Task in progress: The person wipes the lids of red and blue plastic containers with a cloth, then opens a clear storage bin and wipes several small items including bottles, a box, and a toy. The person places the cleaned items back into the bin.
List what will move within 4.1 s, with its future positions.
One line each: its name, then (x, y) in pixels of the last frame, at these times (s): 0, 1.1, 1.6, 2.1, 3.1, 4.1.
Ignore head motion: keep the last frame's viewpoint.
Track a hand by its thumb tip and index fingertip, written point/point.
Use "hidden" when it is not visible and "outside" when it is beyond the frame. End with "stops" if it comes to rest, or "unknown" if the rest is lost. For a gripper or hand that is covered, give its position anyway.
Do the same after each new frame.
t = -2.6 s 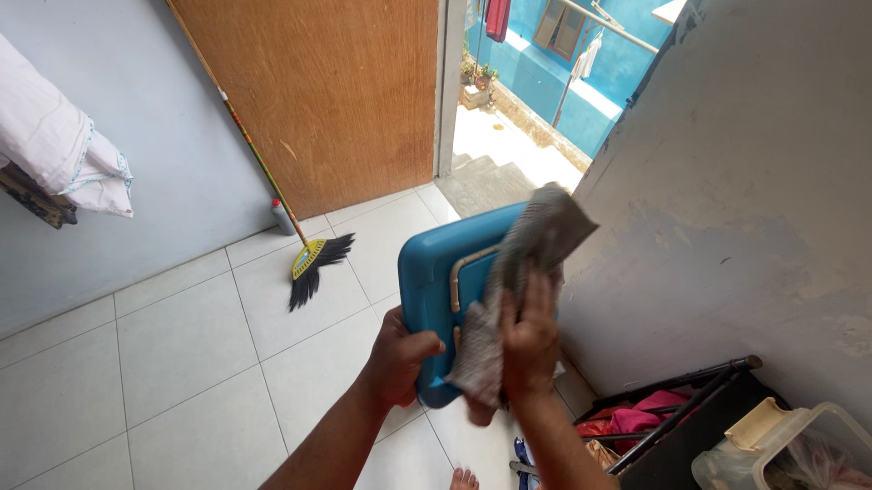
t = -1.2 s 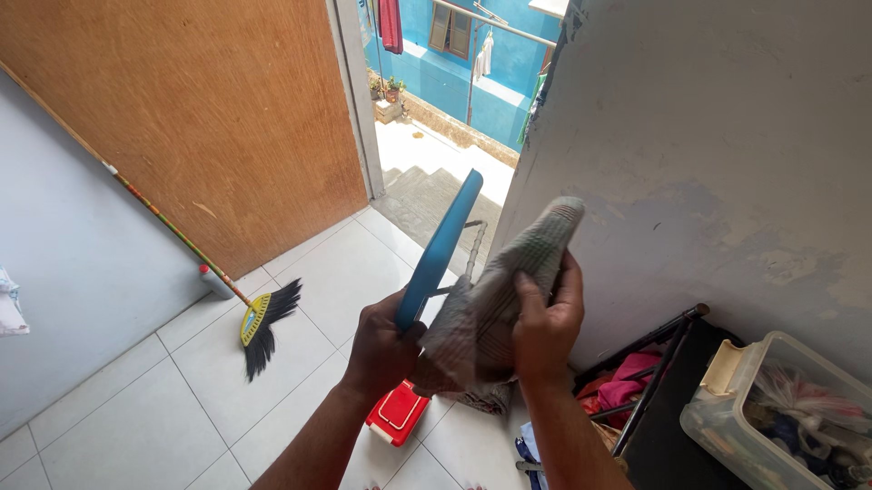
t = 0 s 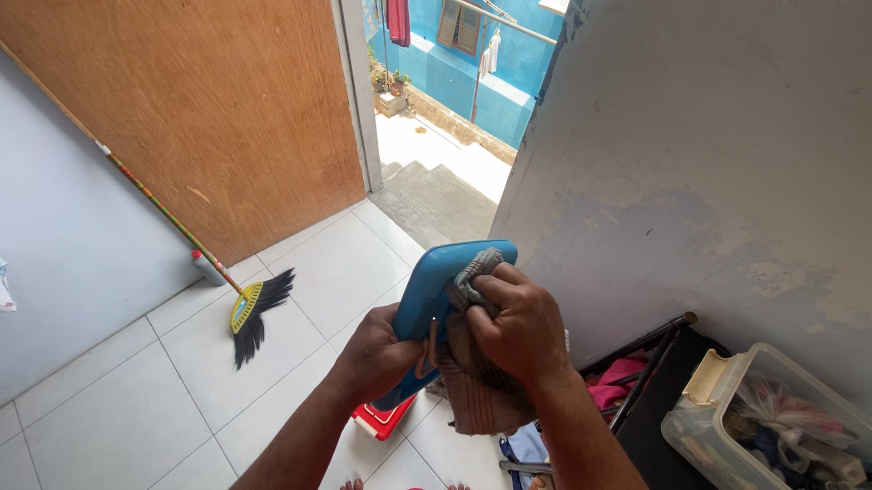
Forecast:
blue plastic lid with white handles: (436, 313) (552, 463) outside outside outside outside
checkered cloth: (480, 347) outside outside outside outside outside
left hand: (423, 343)/(427, 345) outside outside outside outside outside
right hand: (482, 309)/(478, 300) outside/(575, 487) outside outside outside outside

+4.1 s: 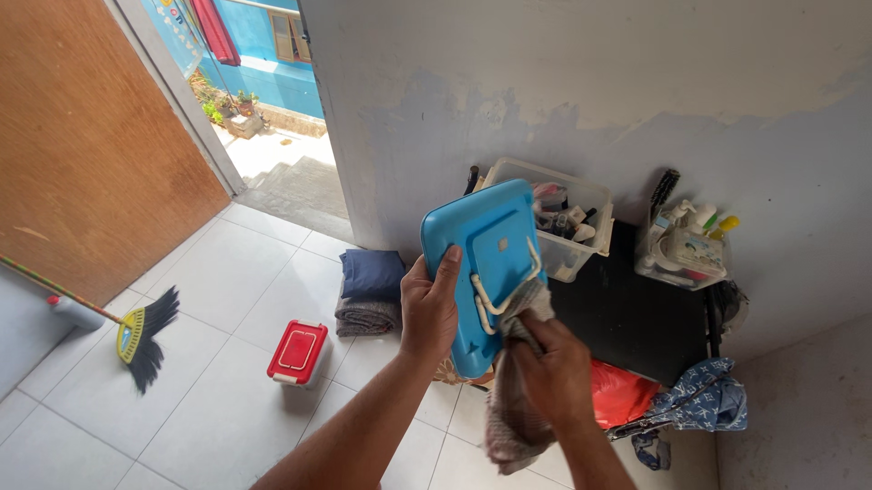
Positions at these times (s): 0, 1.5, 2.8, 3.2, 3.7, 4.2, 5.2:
blue plastic lid with white handles: (486, 272) (517, 290) (538, 336) (562, 344) (559, 333) (539, 329) (565, 349)
checkered cloth: (518, 374) (559, 373) (580, 357) (527, 351) (552, 344) (590, 352) (521, 355)
left hand: (449, 252)/(463, 261) (456, 259)/(469, 254) (484, 295)/(498, 300) (500, 297)/(509, 300) (494, 281)/(505, 285) (464, 275)/(480, 277) (508, 313)/(511, 305)
right hand: (515, 342)/(515, 315) (563, 323)/(571, 308) (610, 301)/(617, 294) (520, 322)/(537, 309) (538, 304)/(555, 294) (594, 299)/(601, 300) (507, 332)/(525, 294)

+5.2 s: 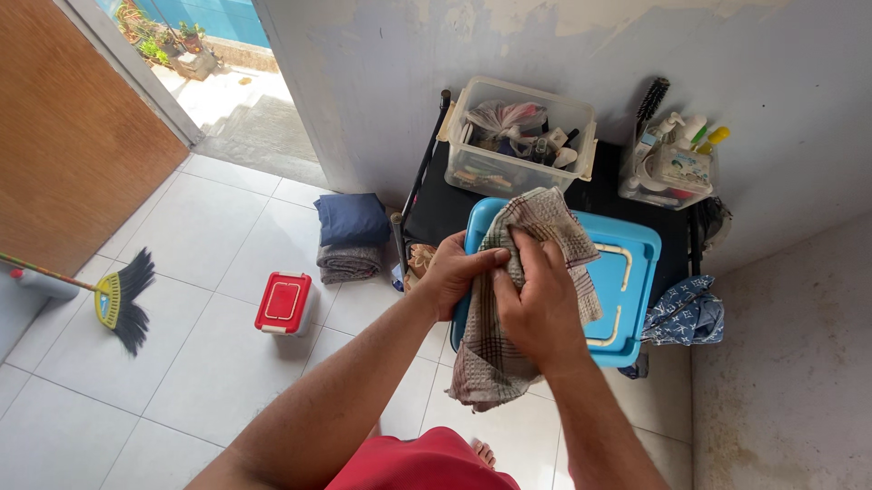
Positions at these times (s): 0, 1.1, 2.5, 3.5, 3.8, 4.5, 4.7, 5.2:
blue plastic lid with white handles: (561, 283) (576, 275) (577, 253) (562, 169) (569, 139) (613, 87) (597, 96) (641, 159)
checkered cloth: (515, 293) (535, 286) (621, 249) (541, 175) (641, 186) (585, 158) (646, 161) (587, 128)
left hand: (500, 249)/(503, 240) (513, 238)/(513, 231) (528, 215)/(529, 213) (500, 134)/(507, 144) (515, 108)/(523, 114) (542, 82)/(546, 74) (540, 78)/(544, 74) (546, 112)/(558, 125)
right hand: (499, 269)/(518, 228) (604, 260)/(670, 225) (582, 237)/(625, 191) (479, 207)/(530, 155) (612, 180)/(680, 153) (574, 194)/(596, 146) (634, 186)/(650, 147) (582, 135)/(604, 86)

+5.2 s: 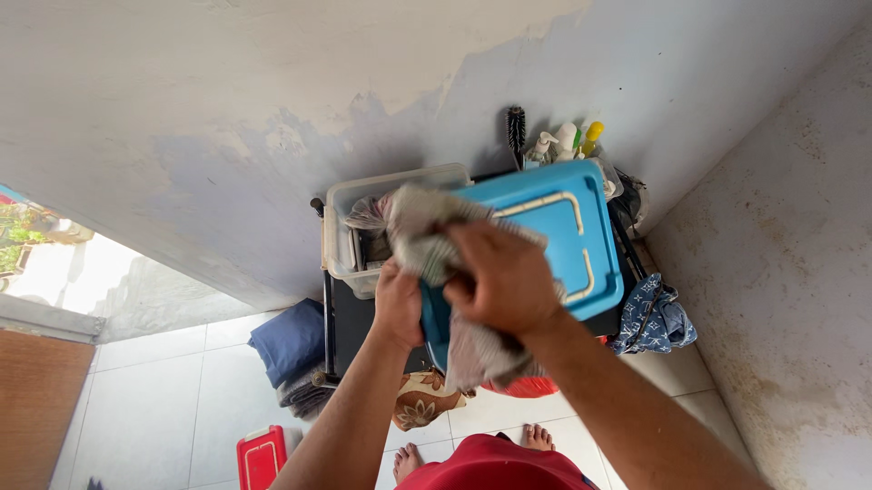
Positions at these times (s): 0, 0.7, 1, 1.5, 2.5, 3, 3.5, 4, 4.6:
blue plastic lid with white handles: (525, 252) (445, 243) (539, 265) (533, 279) (462, 198) (463, 202) (498, 218) (493, 262) (465, 237)
checkered cloth: (456, 272) (487, 322) hidden hidden (510, 273) (510, 290) (502, 259) (557, 253) (517, 269)
left hand: (411, 248)/(431, 244) (407, 252)/(415, 255) (548, 368)/(572, 320) (465, 254)/(457, 239) (401, 227)/(413, 212) (395, 226)/(409, 222) (432, 244)/(444, 240) (431, 252)/(443, 242) (406, 240)/(419, 234)
right hand: (456, 277)/(451, 228) (499, 316)/(506, 278) (645, 244)/(567, 249) (600, 283)/(601, 261) (494, 264)/(503, 219) (488, 280)/(491, 240) (484, 233)/(505, 185) (548, 193)/(572, 148) (504, 242)/(520, 202)

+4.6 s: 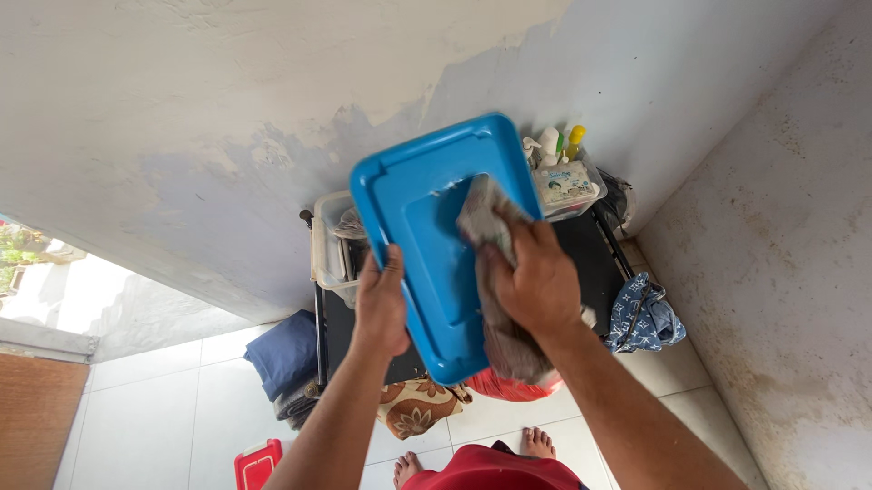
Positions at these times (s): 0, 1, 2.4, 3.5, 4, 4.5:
blue plastic lid with white handles: (450, 245) (410, 214) (685, 289) (590, 307) (580, 286) (580, 286)
checkered cloth: (497, 272) (452, 285) (558, 302) (502, 326) (476, 341) (393, 330)
clear storage bin with small items: (343, 245) (343, 245) (343, 245) (343, 245) (343, 245) (404, 248)
left hand: (392, 250)/(405, 244) (340, 235)/(362, 219) (571, 360)/(576, 325) (492, 367)/(497, 334) (416, 363)/(419, 357) (333, 276)/(316, 280)
right hand: (483, 247)/(496, 207) (434, 323)/(424, 282) (756, 247)/(745, 250) (623, 274)/(630, 263) (578, 305)/(591, 258) (465, 252)/(477, 225)

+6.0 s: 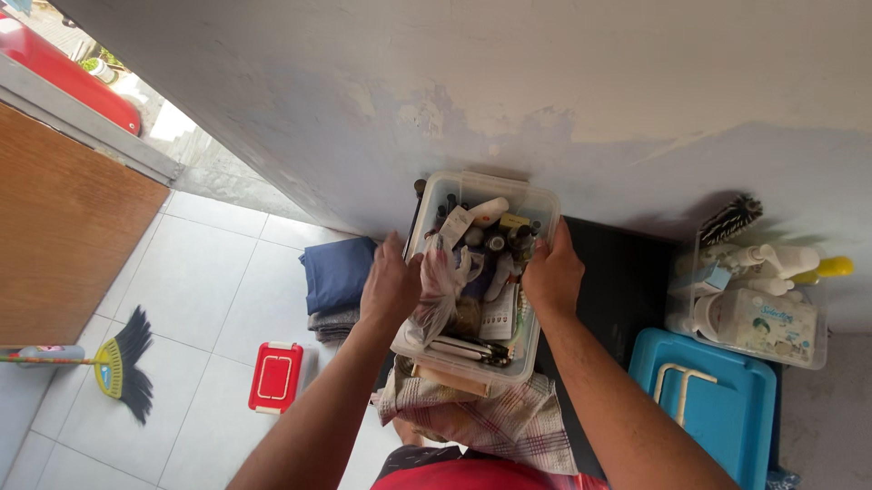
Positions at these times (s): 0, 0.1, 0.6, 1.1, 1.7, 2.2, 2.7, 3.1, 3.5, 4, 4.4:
checkered cloth: (484, 415) (484, 415) (484, 415) (484, 415) (505, 429) (619, 419) (676, 423) (625, 372) (711, 357) (607, 419) (680, 361)
small bottle with black cap: (519, 240) (519, 240) (525, 244) (530, 237) (539, 261) (548, 256) (569, 242) (588, 228) (586, 225) (583, 221) (603, 245)
left hand: (419, 249)/(394, 228) (417, 248)/(412, 244) (437, 265)/(449, 221) (463, 265)/(443, 214) (537, 231)/(554, 243) (552, 238)/(561, 241) (586, 283)/(611, 261) (533, 216)/(595, 232) (580, 267)/(612, 261) (566, 203)/(580, 219) (596, 273)/(616, 259)
right hand: (542, 238)/(557, 213) (540, 244)/(555, 219) (525, 240)/(536, 225) (535, 217)/(552, 215) (522, 391)/(538, 361) (675, 387)/(665, 332) (635, 272)/(666, 238) (617, 259)/(624, 235) (697, 233)/(684, 211) (609, 312)/(616, 263) (702, 259)/(678, 225)

